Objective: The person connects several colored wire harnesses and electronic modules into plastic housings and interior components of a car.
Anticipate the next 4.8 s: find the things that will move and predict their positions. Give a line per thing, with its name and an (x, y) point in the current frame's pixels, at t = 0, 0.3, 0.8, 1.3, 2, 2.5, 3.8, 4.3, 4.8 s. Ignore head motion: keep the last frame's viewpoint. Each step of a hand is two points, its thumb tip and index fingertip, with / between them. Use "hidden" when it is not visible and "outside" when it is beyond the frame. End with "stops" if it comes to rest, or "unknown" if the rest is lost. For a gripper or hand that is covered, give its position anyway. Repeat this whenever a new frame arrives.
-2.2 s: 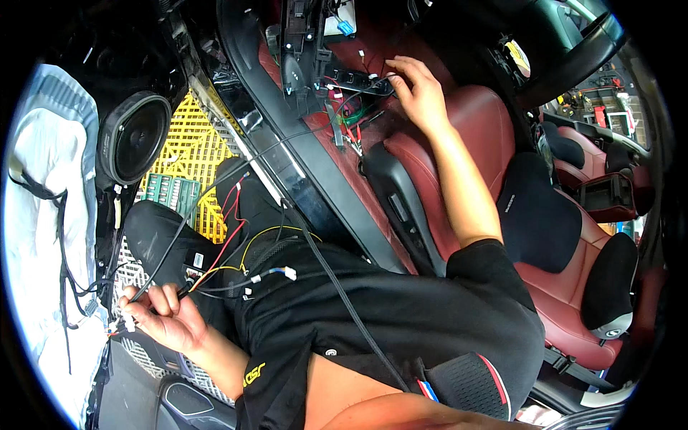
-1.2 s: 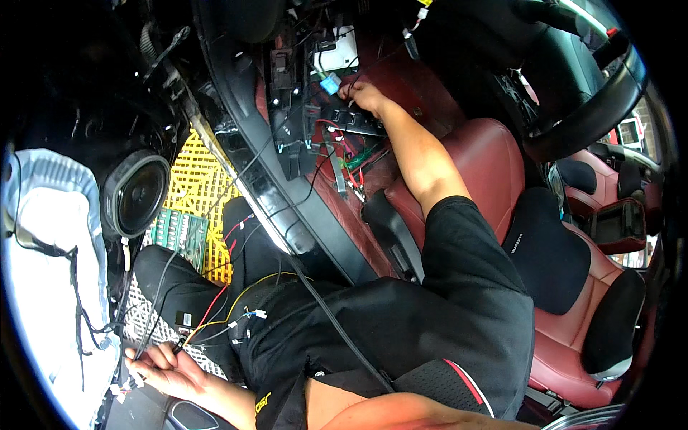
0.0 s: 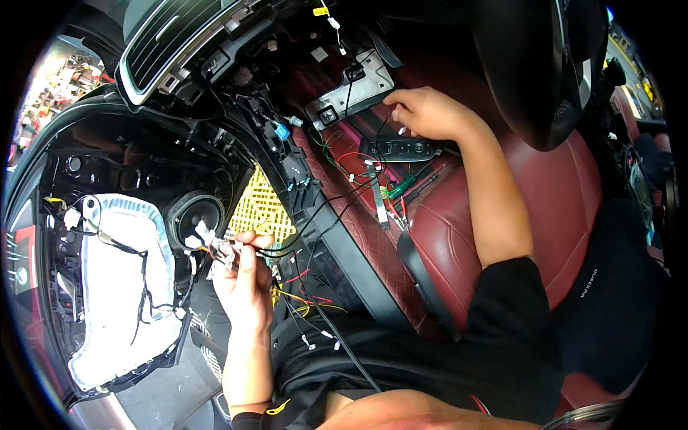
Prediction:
multicolored wire harness with black module: (263, 255) (256, 258) (313, 261) (347, 252) (350, 246) (359, 242) stops
thin black cable with white connectors and colored leads: (391, 116) (401, 115) (365, 140) (397, 129) (351, 144) (348, 140) (357, 156) (361, 168) (349, 126)
left hand: (245, 250)/(247, 236) (217, 272)/(211, 246) (314, 220)/(311, 208) (358, 196)/(358, 187) (346, 186)/(360, 180) (352, 178)/(367, 169) (362, 185)/(360, 181) (349, 178)/(361, 178) (343, 182)/(353, 176)
right hand: (392, 112)/(388, 102) (397, 115)/(394, 101) (366, 150)/(350, 150) (373, 93)/(340, 122) (336, 131)/(321, 113) (333, 127)/(320, 109) (375, 126)/(363, 114) (372, 173)/(356, 164) (352, 136)/(350, 131)

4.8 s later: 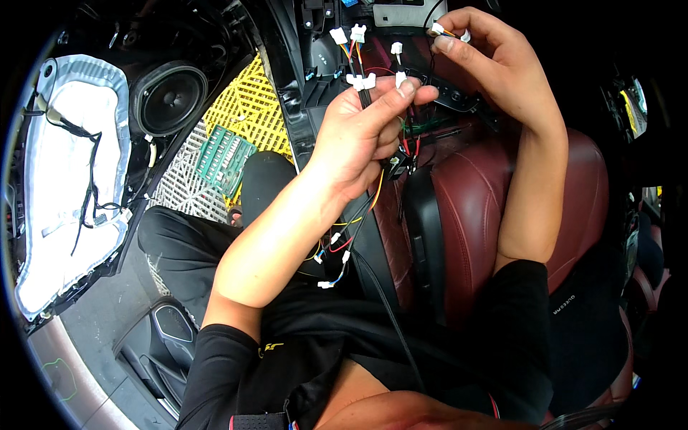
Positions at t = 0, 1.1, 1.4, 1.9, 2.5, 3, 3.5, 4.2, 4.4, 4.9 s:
multicolored wire harness with black module: (389, 166) (378, 187) (373, 181) (375, 164) (374, 156) (383, 169) (383, 169) (362, 173) (371, 157) (370, 158)
thin black cable with white connectors and colored leads: (439, 29) (462, 37) (460, 47) (469, 49) (480, 38) (484, 45) (483, 38) (472, 48) (474, 31) (431, 65)
left hand: (404, 86)/(415, 86) (408, 94)/(410, 82) (399, 89)/(388, 74) (378, 86)/(391, 72) (373, 86)/(377, 66) (409, 112)/(411, 80) (384, 96)/(402, 68) (392, 84)/(410, 85) (387, 84)/(406, 83) (388, 87)/(403, 87)
right hand: (440, 41)/(435, 35) (420, 37)/(418, 32) (427, 47)/(425, 51) (429, 53)/(425, 49) (435, 44)/(428, 29) (426, 42)/(414, 38) (428, 39)/(420, 31) (418, 63)/(411, 48) (481, 11)/outside (423, 60)/(406, 45)

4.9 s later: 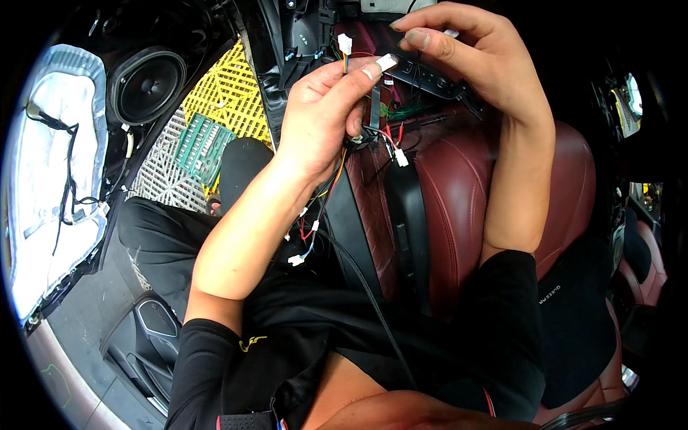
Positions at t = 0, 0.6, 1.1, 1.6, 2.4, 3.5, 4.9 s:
multicolored wire harness with black module: (353, 142) (342, 156) (323, 183) (325, 181) (358, 129) (326, 144) (403, 196)
thin black cable with white connectors and colored leads: (421, 47) (431, 55) (437, 64) (441, 62) (423, 67) (356, 33) (457, 150)
left hand: (374, 68)/(390, 69) (376, 74)/(387, 75) (383, 82)/(388, 85) (384, 85)/(388, 87) (366, 85)/(373, 89) (306, 86)/(333, 73) (417, 204)/(434, 184)
right hand: (413, 42)/(395, 27) (412, 62)/(396, 43) (420, 77)/(407, 62) (418, 76)/(404, 64) (398, 90)/(389, 69) unknown

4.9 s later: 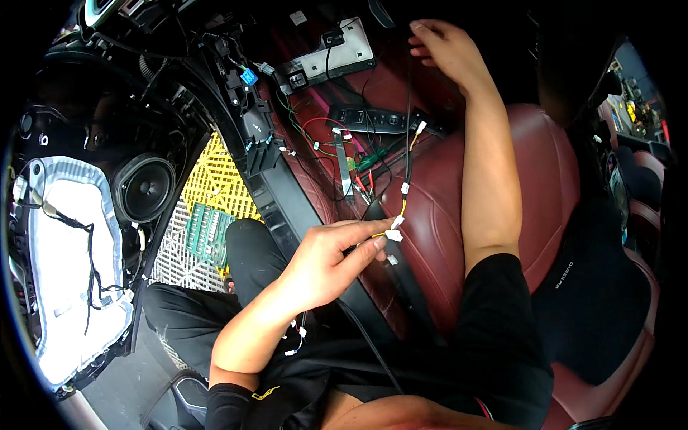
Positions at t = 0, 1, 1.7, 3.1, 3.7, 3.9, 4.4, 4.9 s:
multicolored wire harness with black module: (363, 241) (306, 237) (264, 225) (297, 213) (299, 214) (294, 207) (260, 205) (267, 207)
thin black cable with white connectors and colored leads: (406, 183) (317, 137) hidden hidden hidden hidden hidden hidden
thin black lead with small white plug: hidden hidden (338, 133) (308, 175) (305, 174) (301, 170) (293, 189) (285, 208)
left hand: (376, 243)/(390, 221) (284, 204)/(297, 189) (224, 195)/(240, 173) (183, 158)/(194, 136) (293, 235)/(277, 186) (311, 229)/(294, 182) (286, 222)/(245, 189) (294, 221)/(254, 184)
right hand: (414, 27)/(414, 28) (400, 82)/(394, 80) (341, 146)/(328, 133) (312, 203)/(291, 197) (311, 208)/(290, 202) (304, 204)/(282, 198) (295, 199)/(288, 188) (298, 208)/(282, 195)

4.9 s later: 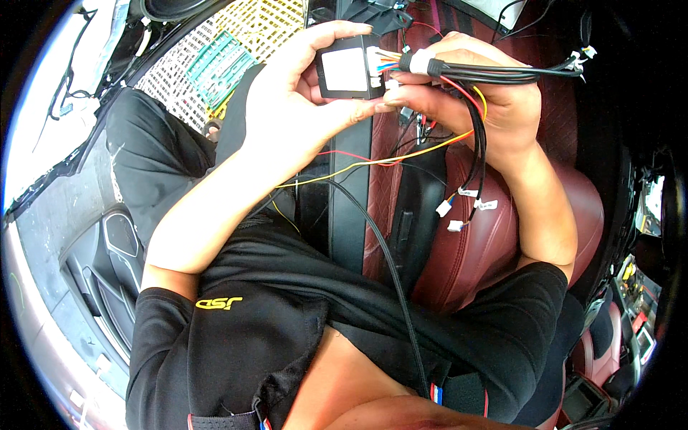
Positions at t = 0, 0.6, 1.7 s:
thin black lead with small white plug: (392, 86) (385, 77) (384, 67)
right hand: (405, 99)/(406, 69) (407, 87)/(401, 62) (407, 85)/(399, 59)

